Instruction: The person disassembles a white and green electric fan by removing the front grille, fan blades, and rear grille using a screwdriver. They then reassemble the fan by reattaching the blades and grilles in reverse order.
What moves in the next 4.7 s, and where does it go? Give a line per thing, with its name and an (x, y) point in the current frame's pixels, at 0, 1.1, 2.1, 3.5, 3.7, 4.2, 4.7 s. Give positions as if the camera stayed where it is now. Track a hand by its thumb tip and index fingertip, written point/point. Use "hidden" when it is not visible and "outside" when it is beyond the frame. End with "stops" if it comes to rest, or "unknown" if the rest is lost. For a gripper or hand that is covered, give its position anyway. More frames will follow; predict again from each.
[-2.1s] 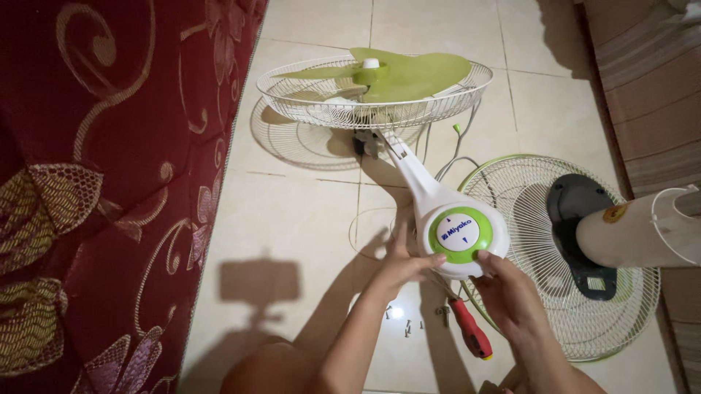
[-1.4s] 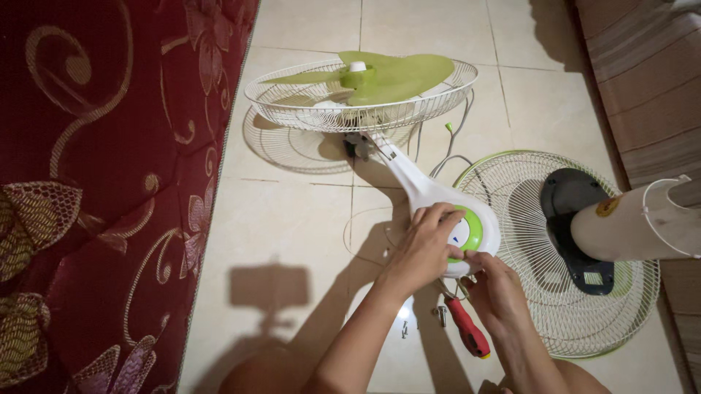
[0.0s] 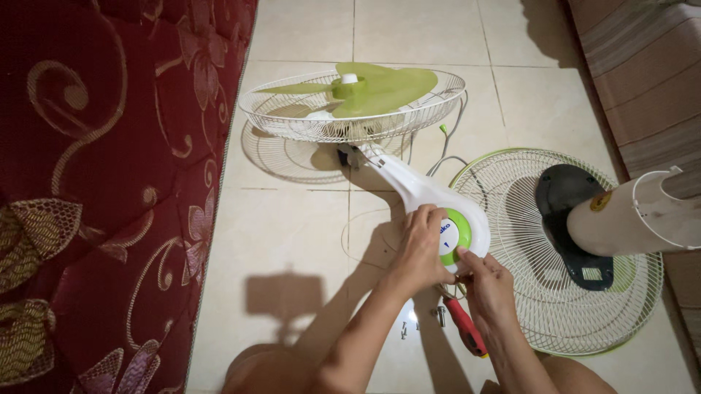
white and green fan head assembly: (367, 142) (366, 146) (354, 151) (347, 150) stops
round white logo cap: (446, 236) (450, 237) (450, 240) (433, 272) (451, 292) (467, 313) (434, 350)
left hand: (455, 276)/(445, 214) (461, 275)/(450, 216) (464, 274)/(448, 215) (416, 276)/(422, 281) (430, 300)/(436, 303) (399, 322)/(404, 306) (369, 336)/(380, 310)
right hand: (465, 252)/(458, 253) (468, 253)/(463, 255) (464, 252)/(460, 253) (494, 268)/(494, 255) (468, 291)/(458, 278) (477, 318)/(469, 304) (446, 346)/(448, 337)

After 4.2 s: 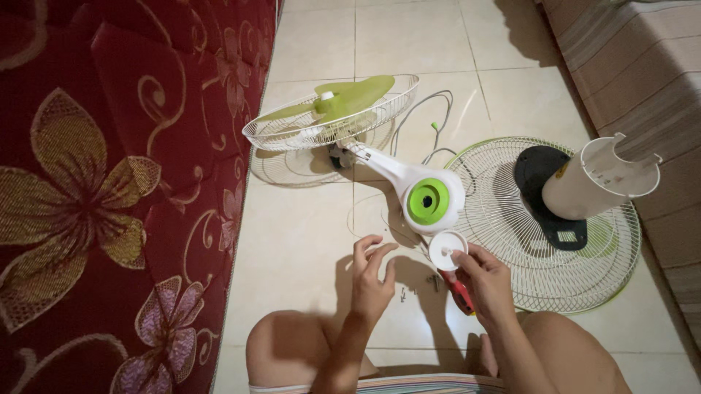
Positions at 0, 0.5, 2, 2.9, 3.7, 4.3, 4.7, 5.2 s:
round white logo cap: (448, 251) (435, 303) stops
bunch of small screws: (403, 293) (403, 293) (391, 287) hidden (369, 298) stops
left hand: (393, 261)/(395, 245) (376, 290)/(384, 269) (376, 284)/(384, 270) (392, 298)/(393, 283) (381, 219)/(384, 227) (312, 132)/(321, 131) (302, 132)/(314, 125) (323, 181)/(303, 163)
right hand: (457, 256)/(452, 248) (446, 300)/(447, 293) (404, 288)/(401, 278) (420, 277)/(415, 272) (444, 196)/(464, 184) (398, 230)/(411, 219) (400, 235)/(418, 220) (390, 247)/(417, 231)

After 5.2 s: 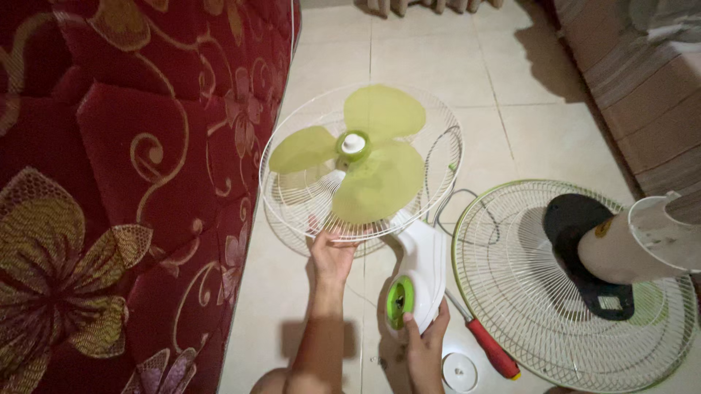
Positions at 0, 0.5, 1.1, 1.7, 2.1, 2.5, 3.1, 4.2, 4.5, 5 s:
white and green fan head assembly: (372, 186) (378, 182) (377, 175) (379, 182) (368, 190) (355, 193) (353, 193) (361, 212) (372, 208) (376, 206)
left hand: (334, 235)/(312, 210) (333, 221)/(337, 210) (333, 164)/(353, 158) (339, 191)/(350, 186) (381, 216)/(362, 228) (412, 215)/(417, 212) (418, 211)/(420, 211) (316, 256)/(306, 242) (279, 247)/(248, 235) (285, 242)/(270, 231)
right hand: (407, 313)/(437, 293) (403, 311)/(431, 287) (382, 271)/(395, 258) (400, 282)/(419, 271) (500, 248)/(503, 247) (500, 175)/(520, 182) (494, 161)/(523, 162) (451, 202)/(442, 163) (456, 181)/(453, 161) (458, 177)/(457, 163)

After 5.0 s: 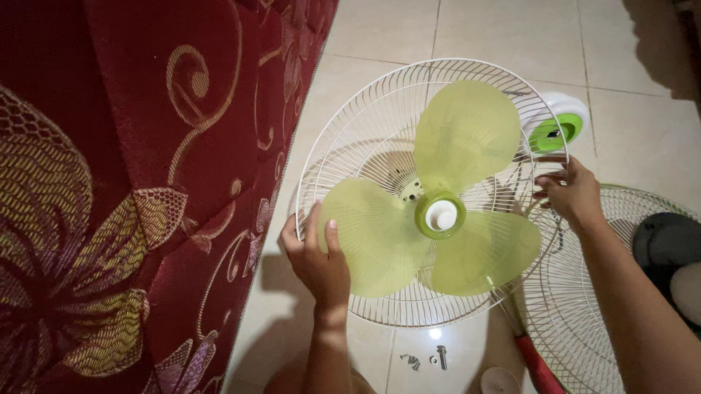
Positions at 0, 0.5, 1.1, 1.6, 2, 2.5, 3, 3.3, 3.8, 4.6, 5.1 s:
white and green fan head assembly: (436, 194) (440, 189) (430, 193) (431, 202) (436, 203) (424, 204) (426, 206) (426, 209) (429, 210) (436, 200) (436, 200)
red-handled screwdriver: (533, 359) (533, 359) (533, 359) (522, 349) (562, 371) (597, 374) (550, 355) (543, 347) (525, 338) (481, 326) (452, 327)
left hand: (331, 223)/(314, 206) (328, 231)/(323, 220) (325, 243)/(324, 238) (320, 255)/(321, 243) (326, 262)/(328, 253) (333, 255)/(318, 224) (332, 254)/(310, 223) (334, 239)/(312, 207) (336, 234)/(301, 208) (425, 233)/(438, 239) (395, 222)/(402, 237)
right hand: (541, 179)/(543, 161) (542, 176)/(558, 158) (542, 320)/(549, 315) (518, 355)/(527, 344) (557, 378)/(566, 362) (583, 367)/(582, 340) (550, 363)/(551, 331) (547, 363)/(544, 332) (531, 354)/(528, 323) (468, 327)/(459, 313) (457, 333)/(452, 309)

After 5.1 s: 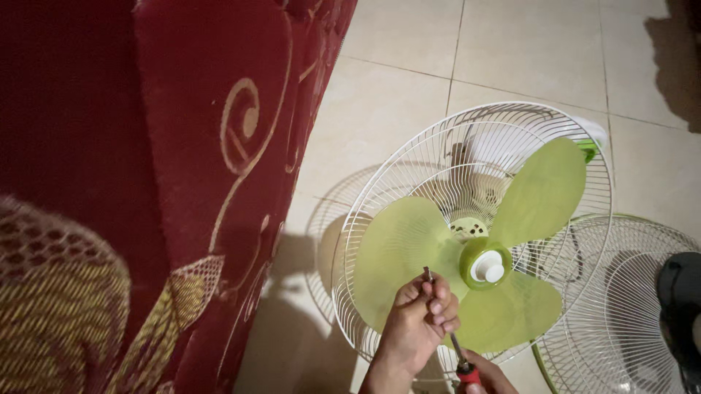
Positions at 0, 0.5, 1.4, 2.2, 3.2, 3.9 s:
red-handled screwdriver: (469, 378) outside outside outside outside outside
left hand: (431, 281)/(438, 299) (458, 298)/(477, 308) (476, 346)/(472, 358) outside outside (479, 365)/(484, 365)
right hand: (473, 383)/(466, 353) outside/(486, 378) outside outside outside outside

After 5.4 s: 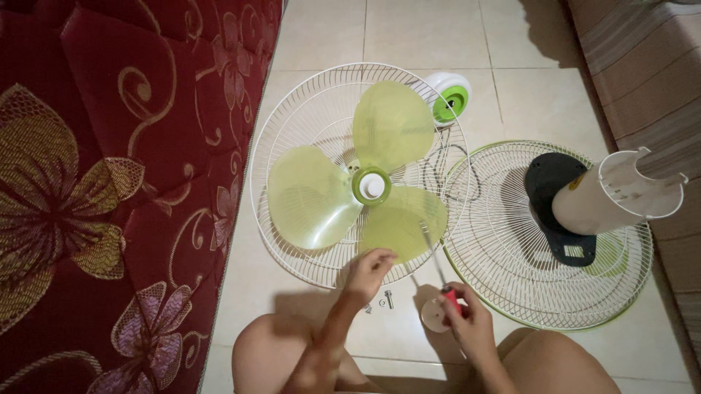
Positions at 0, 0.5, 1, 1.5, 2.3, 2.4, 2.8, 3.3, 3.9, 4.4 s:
red-handled screwdriver: (451, 302) (458, 306) (450, 303) (447, 311) (475, 303) (474, 303) (472, 298) (496, 282) (471, 301) (485, 313)
left hand: (388, 260)/(392, 256) (374, 248)/(365, 240) (360, 238)/(358, 236) (367, 248)/(366, 240) (344, 233)/(344, 233) (337, 231)/(338, 232) (343, 231)/(340, 229) (391, 265)/(374, 249) (406, 273)/(406, 274) (403, 256)/(397, 261)
right hand: (443, 301)/(446, 291) (460, 293)/(461, 284) (454, 291)/(455, 278) (450, 299)/(450, 286) (476, 293)/(473, 280) (474, 291)/(470, 279) (477, 287)/(479, 272) (500, 263)/(503, 251) (465, 298)/(472, 290) (582, 244)/(610, 223)

